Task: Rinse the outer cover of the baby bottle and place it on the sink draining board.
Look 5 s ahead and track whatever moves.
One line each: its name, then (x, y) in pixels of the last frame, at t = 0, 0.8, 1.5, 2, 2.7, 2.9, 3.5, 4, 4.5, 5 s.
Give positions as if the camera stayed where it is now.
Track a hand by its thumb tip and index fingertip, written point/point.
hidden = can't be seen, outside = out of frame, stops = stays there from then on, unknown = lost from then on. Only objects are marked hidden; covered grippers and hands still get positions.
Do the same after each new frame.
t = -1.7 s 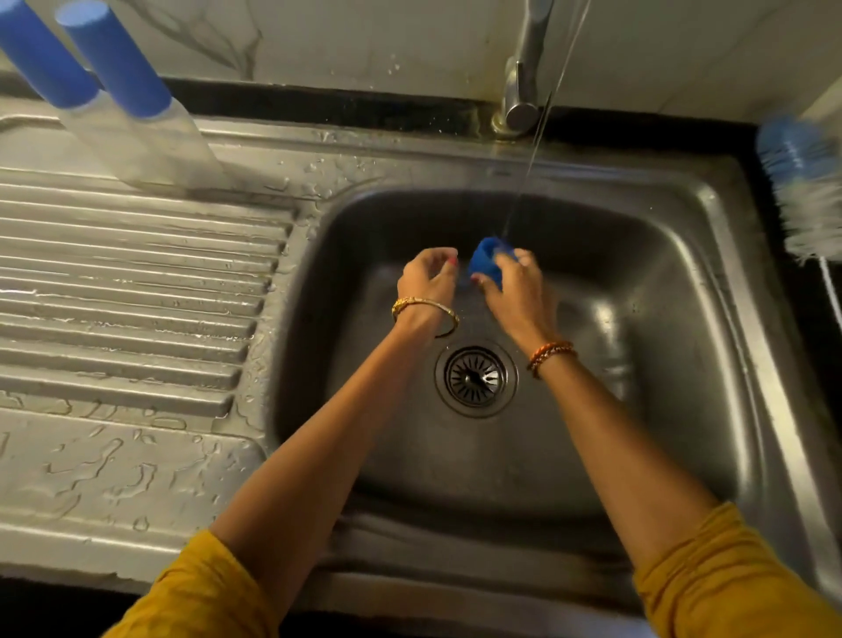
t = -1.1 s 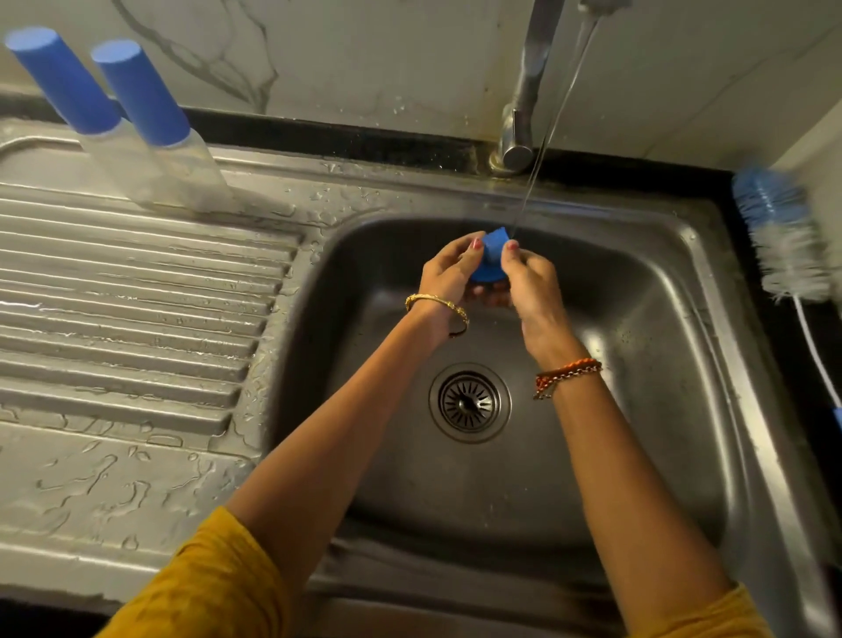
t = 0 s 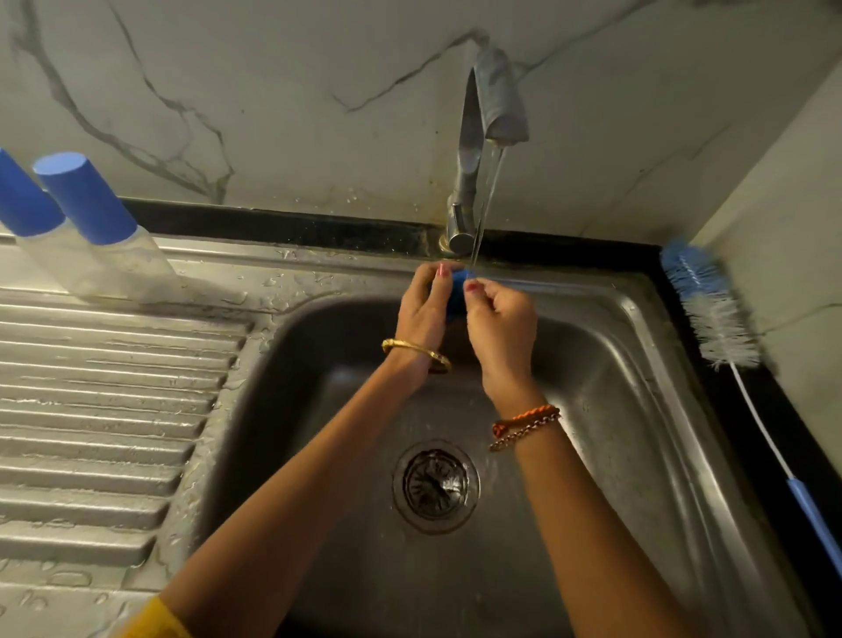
translucent blue dome bottle cover: (459, 289) (461, 313) (459, 298) (477, 320) (463, 297) (467, 312) (485, 309) (457, 306) (464, 309) (480, 309)
left hand: (446, 263)/(462, 271) (439, 274)/(456, 289) (441, 269)/(473, 299) (497, 313)/(489, 295) (439, 290)/(466, 310) (434, 323)/(445, 327) (470, 287)/(475, 279) (437, 311)/(448, 294) (434, 329)/(449, 318) (475, 299)/(465, 267)
right hand: (470, 276)/(460, 278) (476, 294)/(461, 303) (456, 301)/(452, 310) (489, 313)/(474, 316) (444, 310)/(458, 301) (452, 311)/(469, 309) (498, 303)/(482, 313) (461, 294)/(483, 282) (449, 313)/(484, 271) (499, 290)/(476, 307)

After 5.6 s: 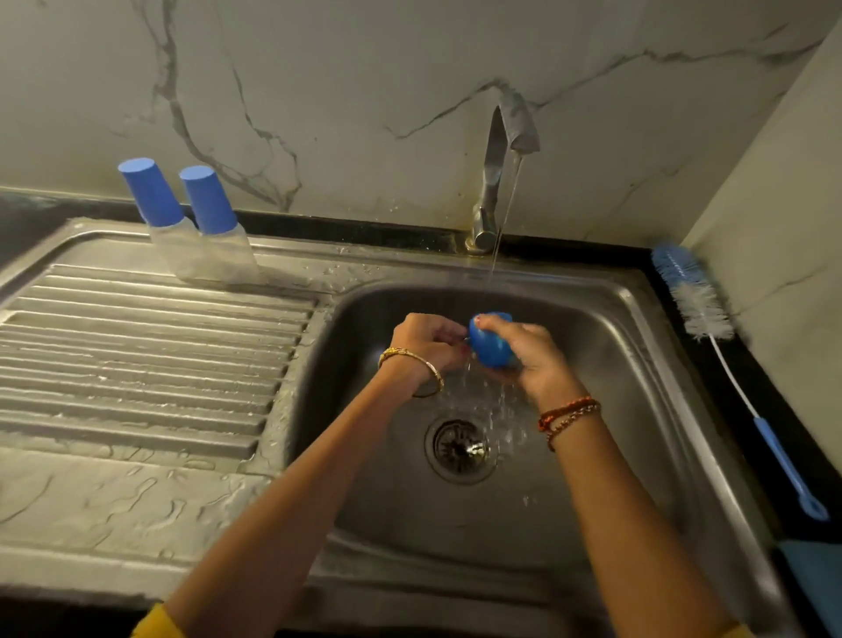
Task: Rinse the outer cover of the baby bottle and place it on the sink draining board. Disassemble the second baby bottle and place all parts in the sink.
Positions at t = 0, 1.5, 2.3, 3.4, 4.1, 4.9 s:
translucent blue dome bottle cover: (491, 339) (31, 482) (17, 502) stops
left hand: (467, 352)/(464, 329) outside outside (460, 322)/(454, 315) (464, 311)/(470, 301) (432, 327)/(433, 314)
right hand: (468, 320)/(488, 329) outside/(40, 436) (63, 455)/(48, 439) (498, 249)/(507, 250) (481, 213)/(495, 229) (457, 336)/(458, 331)

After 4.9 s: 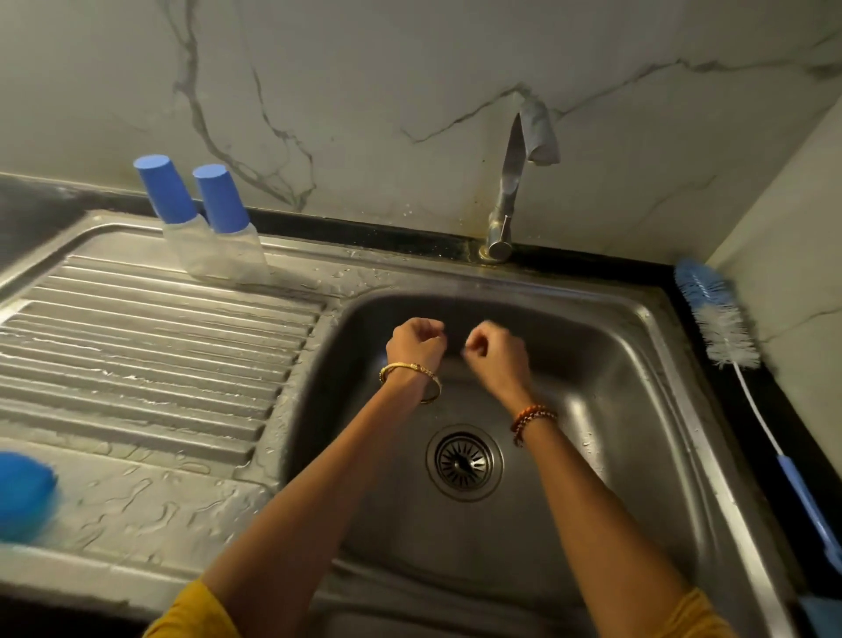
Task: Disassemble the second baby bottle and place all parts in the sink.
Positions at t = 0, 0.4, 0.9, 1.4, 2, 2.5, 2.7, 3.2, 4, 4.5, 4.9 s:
clear baby bottle body: (242, 255) (242, 255) (240, 248) (295, 254) (472, 406) (455, 419) (439, 403) (465, 423) (485, 427) (465, 441) (469, 423)
tall light blue bottle cap: (221, 197) (221, 197) (225, 197) (338, 224) (511, 430) (515, 437) (533, 430) (541, 519) (535, 529) stops
light blue bottle screw ring: hidden hidden hidden (312, 238) (496, 423) (489, 429) (471, 410) (496, 432) (507, 448) (512, 430) (516, 426)
clear silicone bottle nipple: hidden hidden hidden hidden hidden hidden (497, 418) (523, 441) hidden hidden hidden
left hand: (439, 338)/(441, 325) (314, 280)/(283, 259) (257, 256)/(206, 232) (310, 279)/(281, 237) (462, 389)/(474, 374) (457, 427)/(463, 389) (432, 416)/(438, 370) (463, 428)/(466, 386) (480, 410)/(493, 392) (471, 475)/(477, 452) (457, 370)/(475, 414)
right hand: (465, 349)/(466, 343) (335, 294)/(354, 254) (192, 183)/(227, 153) (323, 202)/(339, 202) (488, 469)/(496, 438) (501, 455)/(503, 421) (513, 448)/(527, 415) (523, 535)/(543, 487) (478, 471)/(482, 466) (505, 437)/(501, 419) (515, 433)/(512, 408)

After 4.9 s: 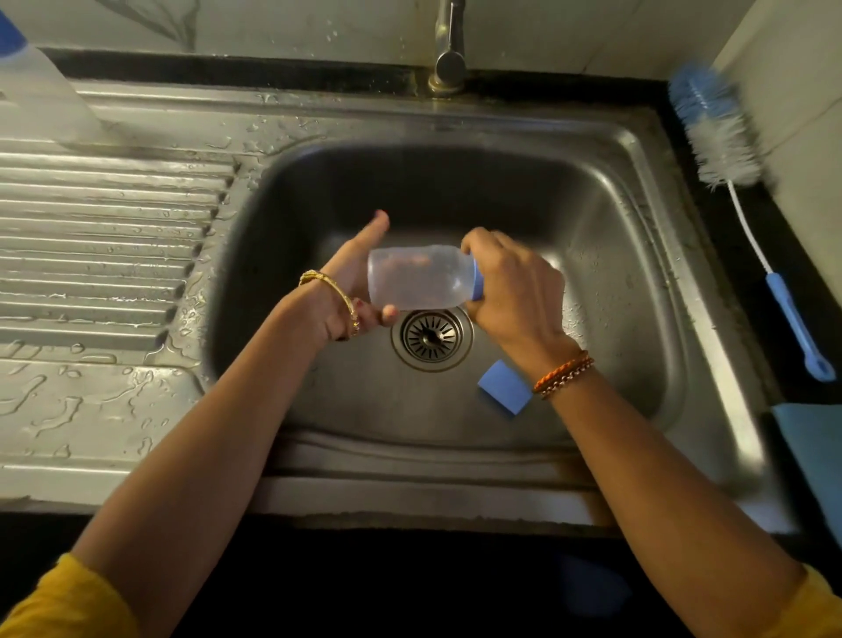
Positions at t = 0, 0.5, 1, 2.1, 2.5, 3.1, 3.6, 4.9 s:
clear baby bottle body: (420, 278) (399, 249) (346, 374) (414, 341) stops
light blue bottle screw ring: (476, 278) (490, 282) (466, 278) (466, 244) (484, 241) (488, 248) (492, 251) (502, 308)
clear silicone bottle nipple: hidden hidden (475, 302) (472, 259) (485, 253) (469, 247) (456, 241) hidden
left hand: (402, 217)/(429, 269) (393, 211)/(376, 242) (365, 328)/(335, 322) (465, 235)/(461, 224) (480, 242)/(478, 222) (486, 242)/(483, 229) (456, 240)/(453, 228) (383, 305)/(365, 292)
right hand: (477, 286)/(471, 257) (472, 302)/(488, 267) (460, 267)/(463, 270) (472, 249)/(469, 233) (482, 241)/(483, 230) (485, 253)/(484, 246) (488, 262)/(474, 250) (488, 336)/(519, 325)

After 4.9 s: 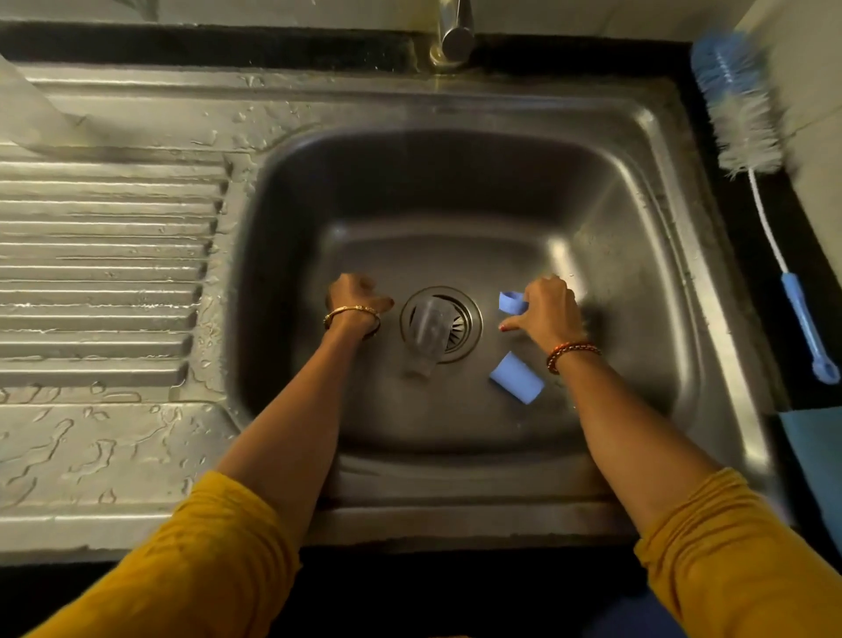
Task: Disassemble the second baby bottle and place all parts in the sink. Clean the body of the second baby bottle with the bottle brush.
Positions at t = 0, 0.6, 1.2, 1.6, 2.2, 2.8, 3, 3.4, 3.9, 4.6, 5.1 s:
clear baby bottle body: (429, 334) (429, 334) (429, 334) (440, 337) (443, 326) (404, 227) (300, 180) (196, 130) (266, 106) (232, 124) (240, 118)
blue and white bottle brush: (755, 185) (755, 185) (755, 185) (755, 185) (739, 193) (546, 233) (509, 222) (502, 221) (472, 216) (436, 196) (435, 231)
left hand: (392, 299)/(372, 286) (388, 315)/(367, 287) (420, 291)/(410, 258) (454, 331)/(423, 295) (446, 331)/(431, 313) (402, 202)/(394, 208) (301, 129)/(304, 155) (199, 76)/(213, 135) (283, 93)/(281, 115) (244, 94)/(261, 120) (269, 97)/(265, 105)
right hand: (498, 328)/(530, 317) (496, 321)/(517, 292) (528, 264)/(558, 205) (670, 260)/(712, 207) (753, 286)/(781, 259) (626, 300)/(621, 324) (591, 288)/(600, 310) (600, 278)/(610, 303) (563, 258)/(570, 279) (566, 268)/(567, 268) (540, 291)/(546, 312)

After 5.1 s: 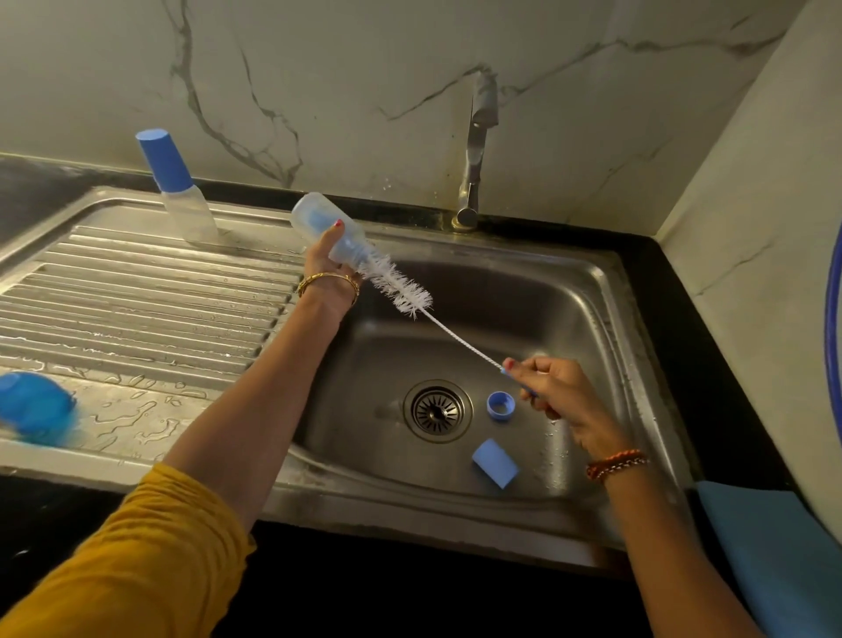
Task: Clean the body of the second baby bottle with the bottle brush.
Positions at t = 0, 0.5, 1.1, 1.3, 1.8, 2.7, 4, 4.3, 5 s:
clear baby bottle body: (333, 232) (345, 236) (351, 230) (347, 239) (350, 232) (351, 241) (338, 215) (309, 228) (455, 315)
blue and white bottle brush: (437, 321) (446, 317) (442, 335) (451, 324) (456, 312) (458, 313) (488, 329) (524, 344) (663, 318)
left hand: (350, 225)/(344, 232) (366, 222)/(361, 241) (361, 230)/(364, 235) (362, 235)/(354, 245) (355, 224)/(360, 234) (353, 237)/(361, 245) (339, 201)/(353, 222) (318, 206)/(314, 240) (467, 305)/(423, 290)
right hand: (503, 362)/(507, 380) (507, 365)/(505, 389) (498, 378)/(495, 409) (506, 366)/(517, 380) (501, 361)/(508, 375) (511, 356)/(510, 378) (556, 376)/(544, 397) (581, 405)/(569, 411) (692, 386)/(669, 390)

